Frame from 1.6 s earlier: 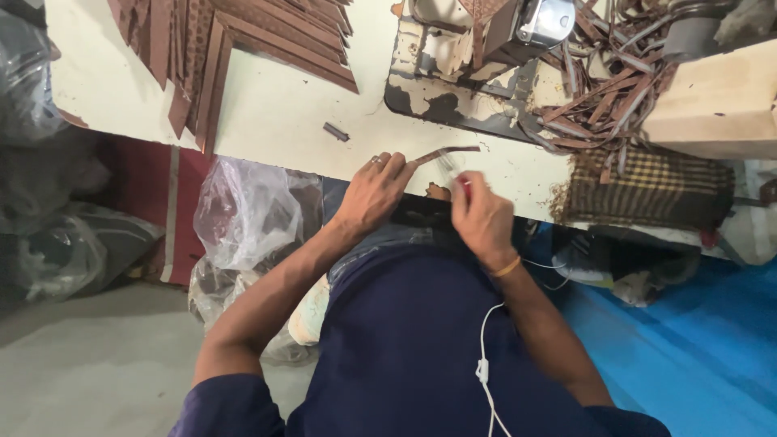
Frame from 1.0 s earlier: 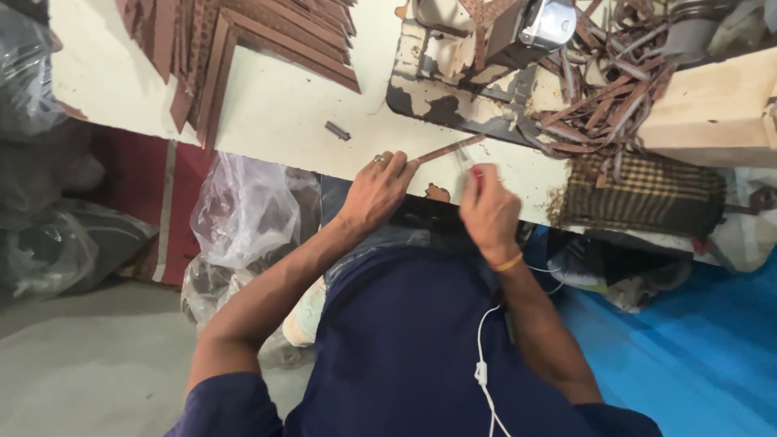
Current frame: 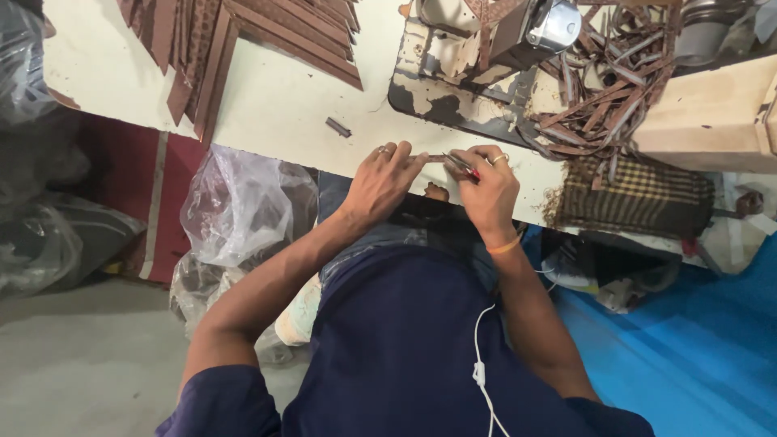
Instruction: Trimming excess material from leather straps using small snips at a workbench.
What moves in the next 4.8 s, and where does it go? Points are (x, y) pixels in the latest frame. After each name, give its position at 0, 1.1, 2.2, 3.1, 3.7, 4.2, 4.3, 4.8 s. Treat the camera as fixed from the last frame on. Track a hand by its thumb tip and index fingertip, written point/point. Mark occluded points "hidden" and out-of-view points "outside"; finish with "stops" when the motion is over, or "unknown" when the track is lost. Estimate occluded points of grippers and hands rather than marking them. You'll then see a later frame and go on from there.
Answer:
red-handled thread snips: (464, 168) (469, 163) (519, 154) (519, 166) stops
thin brown leather strip: (437, 158) (443, 158) (453, 155) (457, 156) (468, 140) (449, 147) (451, 147) (497, 149)
V-shaped patterned brown leather strap: hidden hidden hidden hidden (232, 9) (303, 66) (320, 78) (485, 183)
left hand: (407, 176)/(422, 151) (409, 177)/(422, 150) (409, 176)/(423, 149) (297, 48)/(299, 31) (247, 33)/(230, 27) (283, 77)/(267, 66) (305, 90)/(295, 79) (467, 188)/(469, 146)
right hand: (450, 164)/(458, 153) (471, 166)/(471, 155) (499, 151)/(488, 156) (456, 168)/(451, 161) (467, 160)/(460, 153) (450, 169)/(443, 162) (452, 167)/(448, 156) (492, 170)/(478, 166)

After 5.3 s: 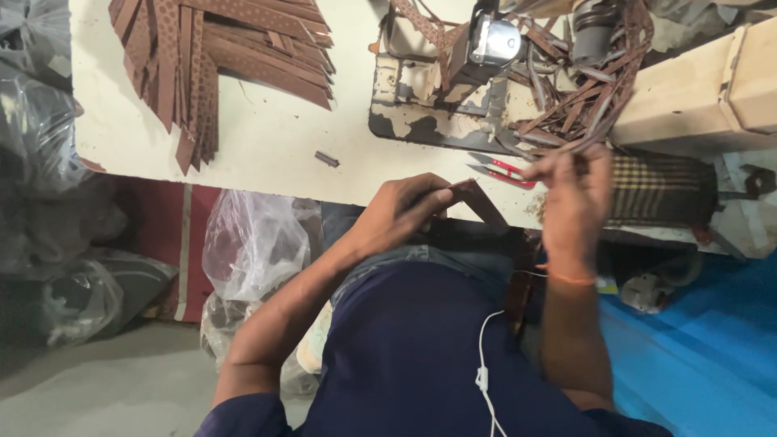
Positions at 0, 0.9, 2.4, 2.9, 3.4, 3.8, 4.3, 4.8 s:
thin brown leather strip: hidden hidden (438, 192) (455, 187) stops
V-shaped patterned brown leather strap: (471, 192) (411, 170) (448, 165) (457, 201) (455, 212) (456, 218) (454, 218) (462, 211)
left hand: (447, 195)/(451, 199) (391, 165)/(399, 170) (423, 160)/(430, 151) (443, 200)/(454, 187) (451, 205)/(454, 191) (448, 211)/(450, 199) (448, 209)/(451, 200) (444, 212)/(440, 206)
right hand: (563, 154)/(560, 150) (506, 182)/(501, 187) (457, 229)/(452, 219) (462, 197)/(462, 190) (464, 196)/(464, 195) (461, 193)/(461, 181) (459, 190)/(459, 181) (470, 163)/(470, 158)

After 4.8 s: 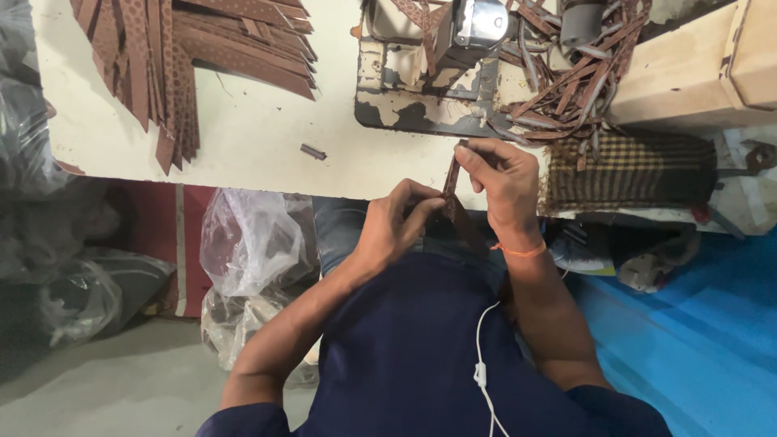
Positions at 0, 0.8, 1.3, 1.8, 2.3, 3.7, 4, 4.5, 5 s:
red-handled thread snips: (485, 164) (485, 164) (485, 164) (485, 164) (485, 164) (462, 177) (453, 193) (423, 159) (415, 153)
thin brown leather strip: (450, 182) (446, 155) (465, 97) (447, 89) (448, 88) (418, 35) (400, 55) (398, 47) (398, 36)
V-shaped patterned brown leather strap: (454, 204) (444, 169) (466, 124) (459, 74) (460, 66) (450, 66) (447, 62) (436, 65) (437, 71)
left hand: (435, 205)/(432, 199) (438, 170)/(426, 153) (456, 127)/(442, 113) (452, 55)/(443, 38) (448, 56)/(439, 38) (411, 27)/outside (357, 85)/(355, 79) (373, 126)/(372, 115) (339, 165)/(337, 154)
right hand: (461, 153)/(461, 148) (453, 182)/(450, 171) (453, 160)/(480, 113) (455, 94)/(471, 55) (458, 91)/(471, 48) (465, 180)/(469, 173) (456, 170)/(442, 176) (428, 126)/(405, 143) (426, 124)/(406, 145)

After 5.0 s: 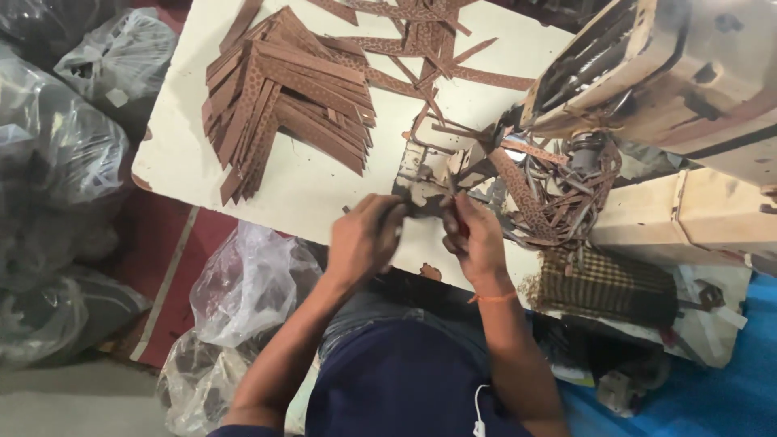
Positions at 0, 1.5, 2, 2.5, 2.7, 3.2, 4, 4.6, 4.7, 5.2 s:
red-handled thread snips: (456, 216) (480, 215) (480, 215) (480, 215) (480, 215) (480, 215) (480, 215) (480, 215) (480, 215) (471, 216)
V-shaped patterned brown leather strap: (498, 158) (516, 100) (516, 100) (516, 100) (516, 100) (516, 100) (483, 84) (470, 133) stops
thin brown leather strip: hidden hidden hidden hidden hidden hidden hidden (536, 183) (506, 217) (441, 228)
left hand: (402, 211)/(401, 203) (507, 230)/(512, 215) unknown
right hand: (468, 197)/(447, 210) (630, 209)/(642, 196) (678, 183)/(690, 169) (662, 249)/(674, 240) (680, 273)/(693, 264) (593, 245)/(603, 237) (606, 207)/(620, 200) (531, 202)/(537, 198) (508, 233)/(513, 227) (467, 239)/(478, 224)

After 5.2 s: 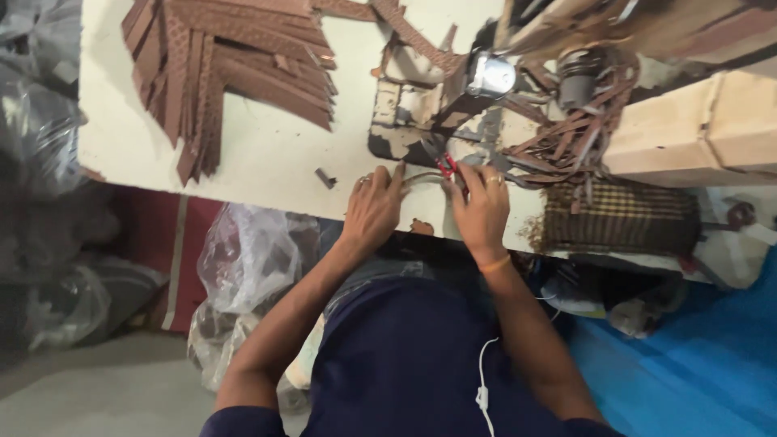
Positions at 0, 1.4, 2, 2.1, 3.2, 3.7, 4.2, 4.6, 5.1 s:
red-handled thread snips: (444, 163) (429, 197) (416, 204) (438, 187) (440, 191) (474, 165) (482, 174) stops
thin brown leather strip: (422, 177) (411, 176) (405, 180) (403, 183) (400, 184) (403, 183) (432, 202) (445, 192) (435, 196)
V-shaped patterned brown leather strap: hidden hidden hidden hidden hidden hidden hidden (198, 35) (449, 201)
left hand: (404, 190)/(402, 166) (382, 204)/(397, 182) (369, 213)/(385, 189) (370, 213)/(385, 189) (373, 211)/(380, 197) (378, 200)/(373, 198) (303, 117)/(298, 97) (178, 56)/(169, 54) (424, 188)/(424, 170)
right hand: (453, 185)/(462, 167) (436, 210)/(445, 210) (432, 207)/(437, 204) (437, 203)/(442, 203) (439, 202)/(445, 206) (478, 173)/(491, 162) (436, 198)/(426, 202) (446, 201)/(440, 193) (441, 191)/(428, 184)

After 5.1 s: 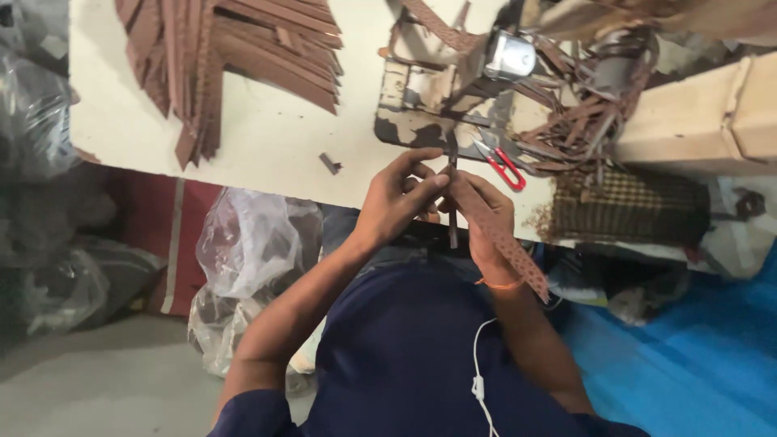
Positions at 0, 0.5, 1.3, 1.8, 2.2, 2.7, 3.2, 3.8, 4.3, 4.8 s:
thin brown leather strip: (453, 188) (454, 187) (475, 194) (480, 199) (480, 200) (485, 164) (477, 111) (483, 103) (485, 94) (450, 72)
V-shaped patterned brown leather strap: (467, 194) (470, 185) (480, 229) (479, 228) (481, 229) (484, 193) (494, 100) (502, 88) (501, 80) (485, 96)
left hand: (443, 179)/(443, 161) (450, 172)/(452, 165) (465, 228)/(467, 211) (465, 229)/(463, 216) (469, 229)/(464, 212) (475, 191)/(470, 171) (481, 89)/(473, 67) (482, 86)/(473, 55) (475, 80)/(476, 43) (481, 133)/(475, 87)
right hand: (460, 184)/(445, 176) (455, 208)/(452, 188) (483, 206)/(478, 195) (487, 196)/(505, 190) (487, 190)/(509, 189) (477, 213)/(494, 187) (487, 117)/(509, 84) (501, 108)/(521, 72) (503, 99)/(520, 65) (576, 142)/(585, 132)

